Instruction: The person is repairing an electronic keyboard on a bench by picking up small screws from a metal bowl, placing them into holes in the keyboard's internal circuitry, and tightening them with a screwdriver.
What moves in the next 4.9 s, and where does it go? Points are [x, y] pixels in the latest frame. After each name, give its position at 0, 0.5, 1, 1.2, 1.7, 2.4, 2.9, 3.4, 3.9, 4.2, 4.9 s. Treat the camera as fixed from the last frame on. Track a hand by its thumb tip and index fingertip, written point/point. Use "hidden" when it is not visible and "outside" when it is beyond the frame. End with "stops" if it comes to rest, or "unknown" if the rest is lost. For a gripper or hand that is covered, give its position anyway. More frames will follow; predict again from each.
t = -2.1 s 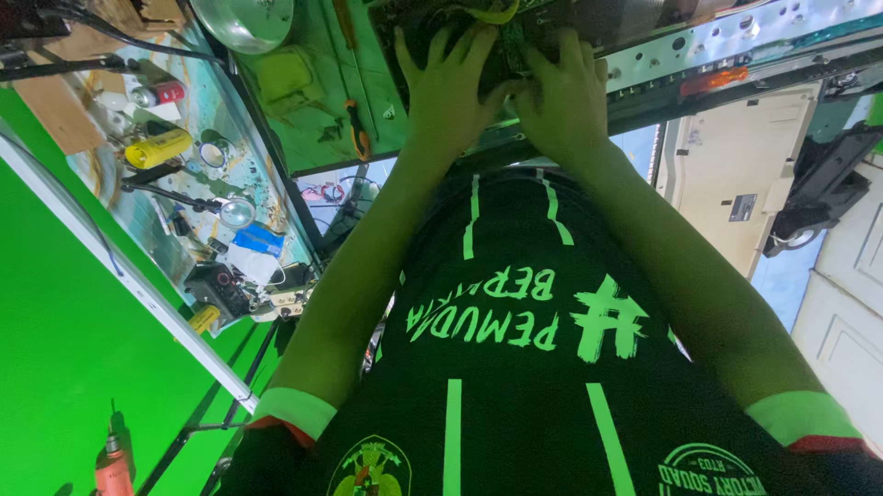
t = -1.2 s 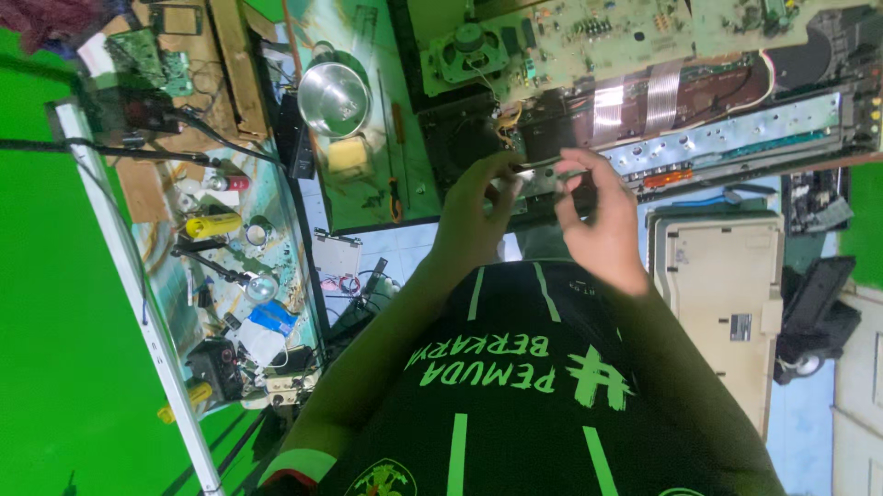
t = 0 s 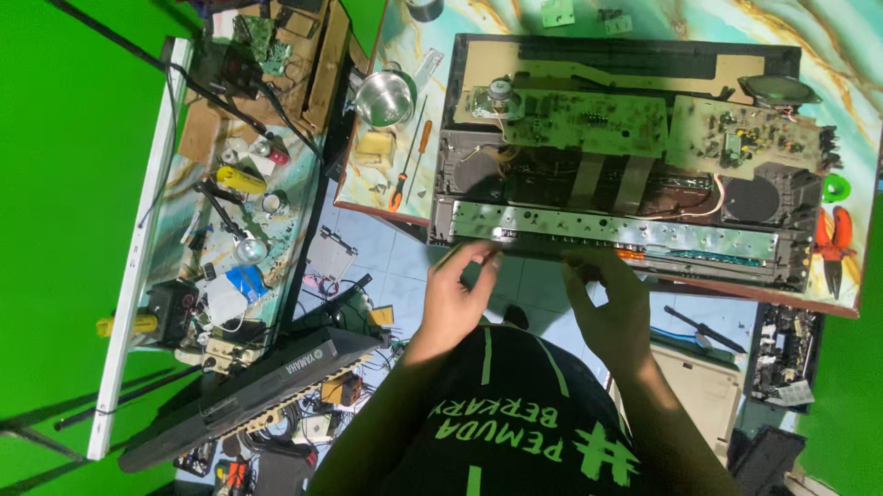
left hand: [494, 260]/[492, 247] [408, 245]/[405, 230] [275, 214]/[275, 220] [262, 191]/[261, 190] [315, 140]/[315, 133] [369, 98]/[390, 118] [383, 105]/[388, 124] [384, 76]/[398, 103] [398, 54]/[428, 100] [405, 66]/[428, 110] [375, 66]/[396, 97]
right hand: [567, 273]/[570, 257] [504, 239]/[504, 223] [376, 196]/[376, 184] [369, 189]/[371, 181] [395, 163]/[394, 149] [394, 142]/[406, 135] [417, 178]/[421, 175] [411, 173]/[413, 178] [375, 121]/[378, 122] [390, 131]/[388, 134] [383, 150]/[401, 138]

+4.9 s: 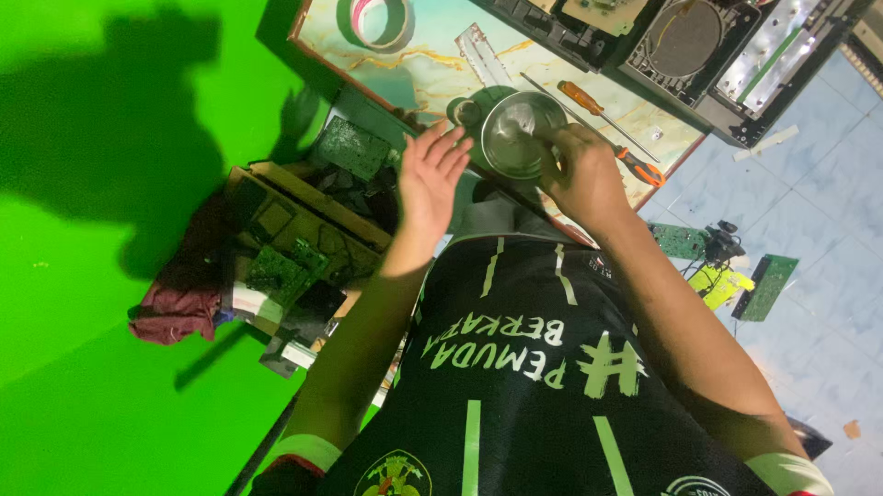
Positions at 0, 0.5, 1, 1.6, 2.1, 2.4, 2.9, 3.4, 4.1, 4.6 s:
left hand: [405, 140]/[444, 130] [414, 155]/[419, 139] [427, 120]/[441, 118] [431, 98]/[451, 104] [427, 10]/[513, 31] [423, 5]/[508, 27] [422, 28]/[508, 51] [404, 47]/[454, 62] [421, 46]/[429, 50] [403, 33]/[419, 38]
right hand: [543, 167]/[538, 136] [521, 140]/[536, 144] [480, 137]/[481, 133] [476, 150]/[484, 139] [535, 111]/[533, 82] [500, 132]/[506, 110] [451, 124]/[455, 101] [481, 135]/[483, 125] [458, 35]/[459, 24] [455, 13]/outside

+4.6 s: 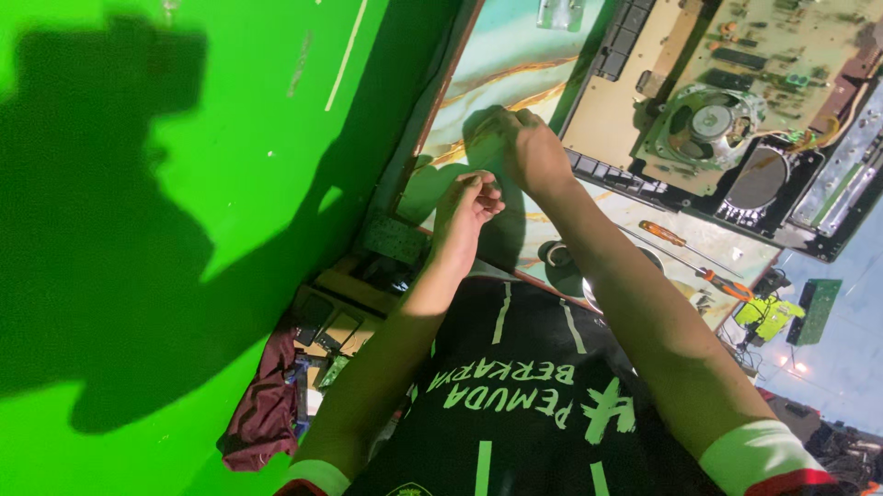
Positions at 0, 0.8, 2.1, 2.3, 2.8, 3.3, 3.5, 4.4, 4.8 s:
small metal screw: hidden hidden hidden hidden [810, 323] [831, 306] [839, 293] hidden hidden
left hand: [475, 179]/[489, 180] [448, 176]/[470, 171] [600, 193]/[690, 183] [666, 216]/[730, 230] [777, 306]/[778, 308] [800, 291]/[799, 296] [810, 280]/[803, 285] [821, 201]/[812, 186] [769, 165]/[742, 139]
right hand: [510, 145]/[500, 111] [514, 145]/[505, 122] [626, 279]/[632, 258] [692, 303]/[705, 290] [848, 348]/[856, 336] [873, 331]/[882, 320] outside [870, 175]/[866, 163] [798, 131]/[785, 129]

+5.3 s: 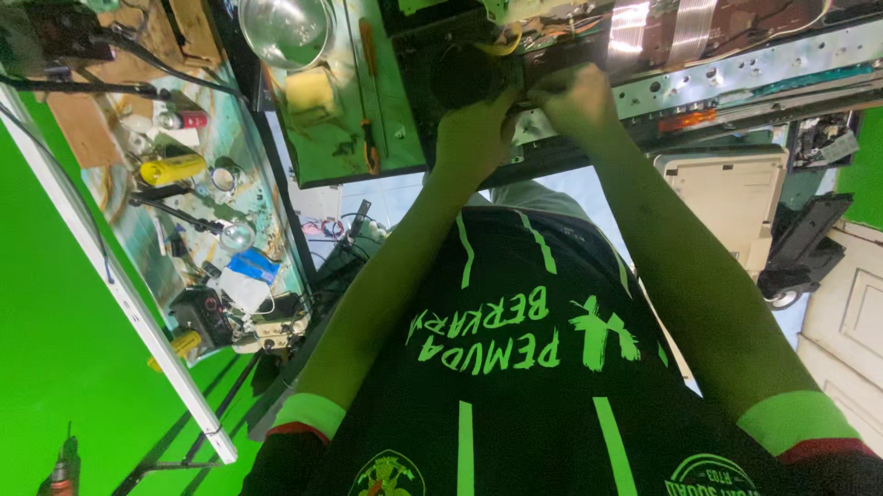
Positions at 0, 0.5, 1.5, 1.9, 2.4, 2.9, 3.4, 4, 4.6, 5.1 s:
left hand: [518, 117]/[513, 89] [528, 119]/[517, 79] [534, 112]/[523, 71] [531, 113]/[522, 71] [530, 113]/[522, 75] [527, 111]/[521, 73] [529, 110]/[524, 76] [532, 106]/[527, 73] [529, 110]/[523, 78] [531, 107]/[531, 78]
right hand: [533, 92]/[533, 84] [527, 79]/[528, 70] [537, 77]/[537, 80] [533, 79]/[533, 80] [534, 84]/[529, 79] [538, 78]/[537, 65] [534, 87]/[534, 79] [524, 93]/[531, 92] [521, 112]/[529, 98] [526, 95]/[538, 95]

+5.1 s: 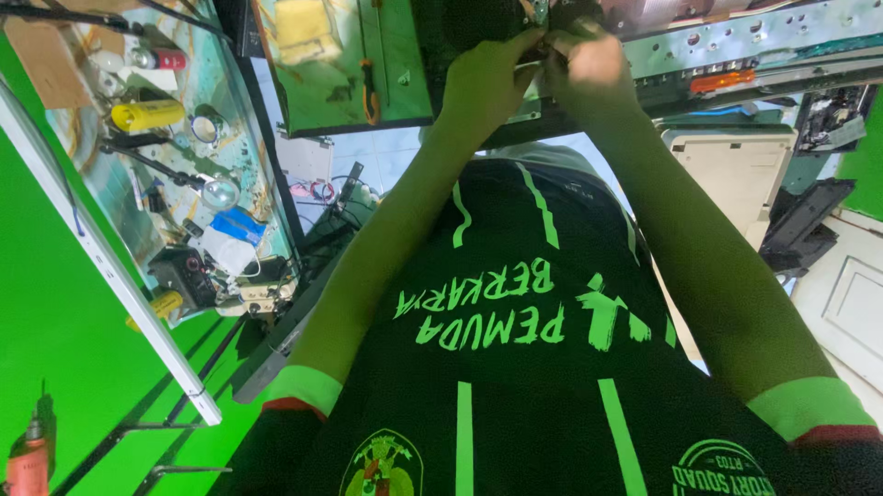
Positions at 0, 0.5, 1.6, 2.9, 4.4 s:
orange-handled screwdriver: [694, 85] [694, 85] [694, 85] hidden [684, 141]
left hand: [546, 62]/[548, 29] [541, 68]/[537, 31] [560, 117]/[542, 122] [649, 80]/[649, 56] [539, 118]/[543, 102]
right hand: [541, 48]/[553, 50] [556, 43]/[553, 33] [598, 111]/[595, 132] [710, 80]/[711, 63] [578, 130]/[566, 131]

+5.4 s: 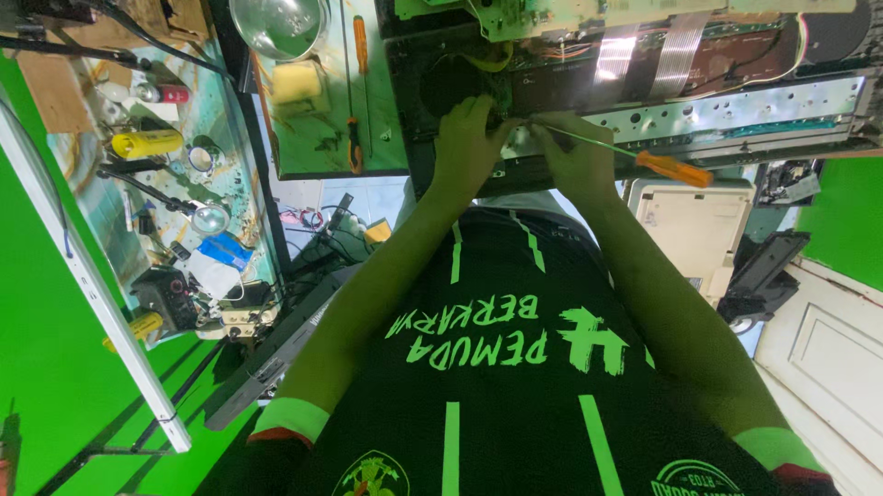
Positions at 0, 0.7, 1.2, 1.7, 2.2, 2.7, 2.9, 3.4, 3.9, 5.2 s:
orange-handled screwdriver: [629, 154] [622, 159] [624, 147] [590, 125] [540, 92] [529, 103] [535, 103] [535, 113] [537, 105] [537, 99]
left hand: [516, 123]/[491, 107] [509, 125]/[495, 115] [508, 128]/[502, 107] [506, 133]/[501, 108] [507, 132]/[507, 88] [530, 118]/[537, 84] [533, 117]/[541, 89] [521, 120]/[535, 93] [526, 123]/[532, 85] [529, 112]/[536, 83]
right hand: [538, 128]/[536, 116] [535, 123]/[536, 116] [535, 121]/[535, 116] [524, 116]/[529, 114] [522, 123]/[521, 114] [540, 119]/[547, 99] [577, 123]/[572, 80] [543, 111]/[539, 97] [532, 119]/[537, 91] [523, 106]/[531, 86]

